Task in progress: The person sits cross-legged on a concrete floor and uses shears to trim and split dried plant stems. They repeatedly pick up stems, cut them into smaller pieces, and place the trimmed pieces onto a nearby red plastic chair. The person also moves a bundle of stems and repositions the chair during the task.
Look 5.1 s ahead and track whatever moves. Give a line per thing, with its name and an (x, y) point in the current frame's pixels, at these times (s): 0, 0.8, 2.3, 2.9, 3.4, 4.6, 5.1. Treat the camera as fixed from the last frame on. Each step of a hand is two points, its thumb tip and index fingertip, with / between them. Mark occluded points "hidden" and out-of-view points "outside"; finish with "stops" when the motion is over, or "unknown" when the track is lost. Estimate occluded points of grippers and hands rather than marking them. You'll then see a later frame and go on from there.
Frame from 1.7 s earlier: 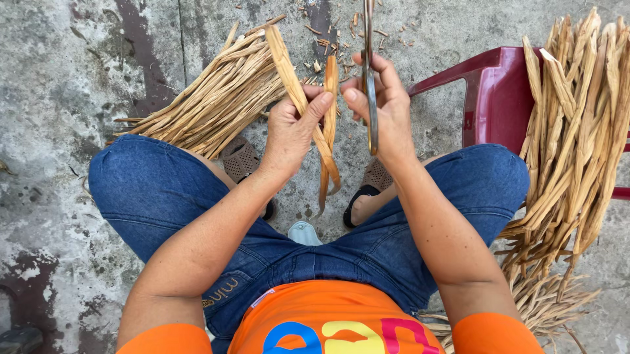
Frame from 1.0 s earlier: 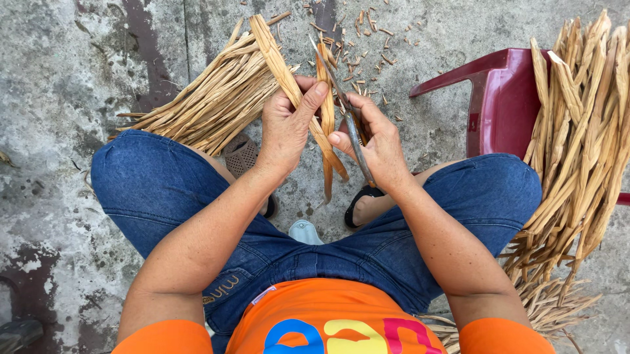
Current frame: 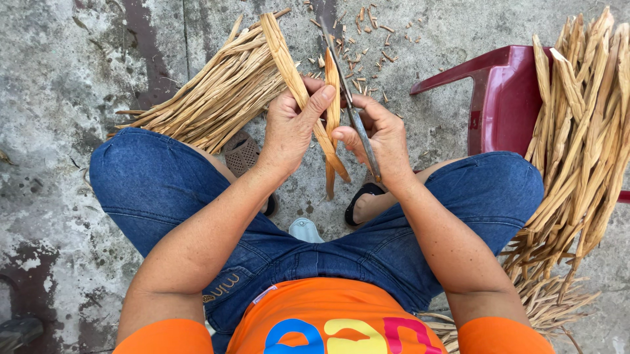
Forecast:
metal shears: (350, 106) (364, 80) (363, 91) (342, 108) stops
pair of dried stems: (319, 106) (334, 123) (324, 124) (312, 114) stops
left hand: (328, 91)/(332, 94) (348, 115)/(355, 114) (335, 97)/(338, 90) (315, 82)/(313, 71) (315, 85)/(310, 78) (321, 92)/(315, 79) (322, 93)/(321, 83)
right hand: (335, 134)/(344, 101) (340, 103)/(368, 59) (337, 117)/(353, 74) (326, 140)/(341, 96) (321, 145)/(342, 97) (320, 140)/(346, 93) (319, 140)/(347, 91)

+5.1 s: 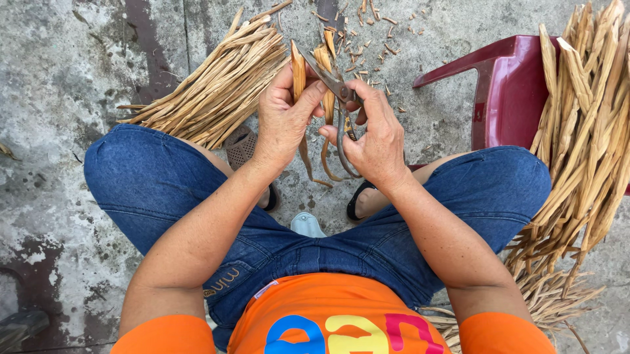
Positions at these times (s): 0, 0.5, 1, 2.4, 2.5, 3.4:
metal shears: (344, 98) (343, 96) (341, 97) (356, 96) (351, 99) (371, 85)
left hand: (323, 84)/(322, 74) (312, 76)/(315, 73) (315, 78)/(319, 72) (319, 80)/(321, 70) stops
right hand: (321, 132)/(349, 82) (319, 133)/(350, 78) (320, 133)/(348, 83) (333, 124)/(352, 81) (330, 129)/(349, 86) (336, 115)/(360, 78)

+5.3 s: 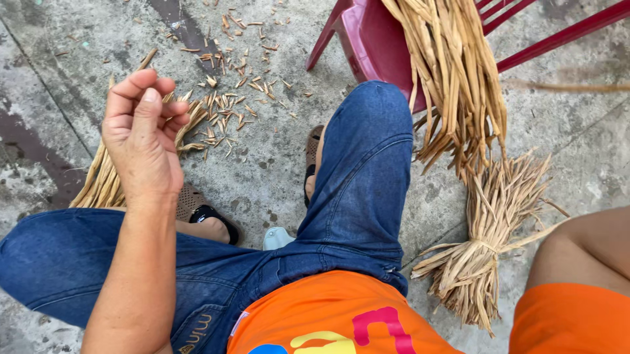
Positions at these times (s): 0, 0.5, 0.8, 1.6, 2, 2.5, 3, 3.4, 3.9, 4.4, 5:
metal shears: hidden hidden hidden (264, 52) (255, 51) (239, 55) (235, 64) (230, 59) (232, 67) (235, 93) (234, 113)
small bunch of thin dried stems: hidden hidden hidden hidden hidden (142, 119) (129, 97) (212, 130) (199, 117) (184, 122) (187, 123)
left hand: (151, 92)/(148, 80) (136, 98)/(132, 88) (104, 92)/(106, 95) (166, 147)/(158, 140) (173, 147)/(163, 142) (145, 126)/(143, 126) (136, 93)/(139, 92) (219, 136)/(225, 124) (202, 112)/(210, 108) (184, 101)/(189, 103) (184, 100)/(190, 101)

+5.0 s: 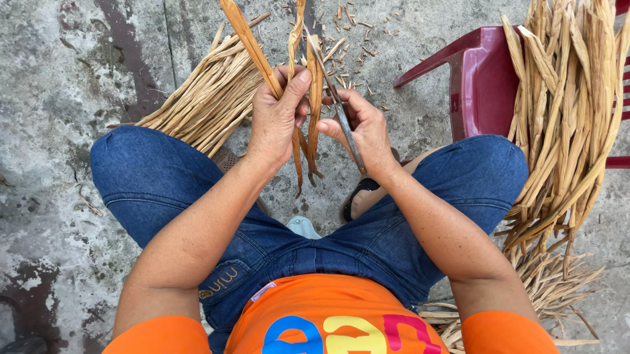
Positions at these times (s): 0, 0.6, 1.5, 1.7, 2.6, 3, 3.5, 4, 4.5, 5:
metal shears: (338, 104) (337, 101) (372, 73) (372, 76) (395, 67) (402, 64) (346, 94) (337, 101) (342, 97) (364, 76)
small bunch of thin dried stems: (295, 96) (297, 98) (315, 105) (322, 103) (312, 106) (323, 113) (300, 104) (301, 106) (303, 105) (318, 118)
left hand: (304, 75)/(307, 78) (308, 79)/(310, 83) (321, 89)/(335, 90) (328, 97)/(344, 97) (316, 89)/(311, 75) (350, 110)/(345, 108) (315, 83)/(314, 80) (315, 83)/(316, 82) (321, 85)/(320, 84) (339, 109)/(340, 109)
right hand: (318, 126)/(327, 100) (317, 124)/(328, 102) (340, 94)/(354, 73) (338, 94)/(351, 74) (358, 85)/(377, 58) (360, 84)/(382, 53) (328, 109)/(334, 88) (322, 114)/(324, 101) (326, 111)/(329, 105) (335, 99)/(352, 66)

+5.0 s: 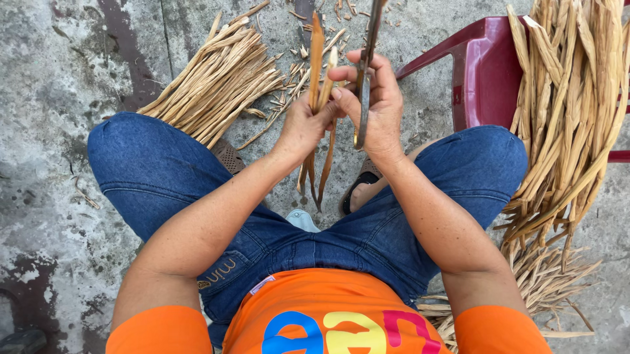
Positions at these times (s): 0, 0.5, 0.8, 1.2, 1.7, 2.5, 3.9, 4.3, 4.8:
metal shears: (366, 67) (386, 55) (370, 62) (357, 74) (337, 87) (334, 90) hidden hidden hidden
small bunch of thin dried stems: (319, 110) (337, 106) (328, 107) (314, 103) (304, 99) (303, 99) hidden hidden hidden
left hand: (340, 101)/(340, 101) (339, 97)/(347, 103) (319, 74)/(331, 87) (327, 77)/(325, 72) (314, 69)/(311, 68) (314, 71)/(311, 71) (277, 38)/(285, 32) (290, 50)/(292, 45) (277, 52)/(278, 48)
right hand: (337, 90)/(354, 56) (358, 73)/(369, 47) (344, 86)/(353, 64) (332, 93)/(341, 69) (312, 114)/(335, 76) (312, 111)/(327, 84) unknown

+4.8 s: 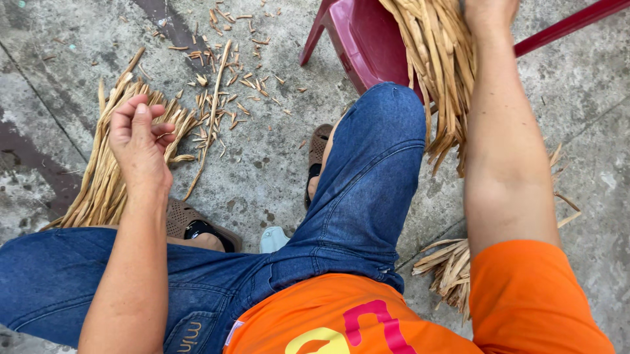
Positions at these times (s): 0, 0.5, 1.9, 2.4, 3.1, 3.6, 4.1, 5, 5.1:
metal shears: hidden outside (232, 10) (233, 23) (197, 66) (187, 76) (182, 86) (192, 124) (191, 122)
small bunch of broad dried stems: hidden hidden hidden (161, 149) (196, 142) (186, 145) (159, 144) (153, 154) (155, 153)
left hand: (141, 105)/(143, 100) (182, 102)/(180, 98) (167, 161)/(154, 151) (170, 149)/(163, 147) (206, 144)/(226, 139) (165, 119)/(174, 106) (156, 116)/(160, 112) (129, 120)/(132, 108) (139, 122)/(138, 109)

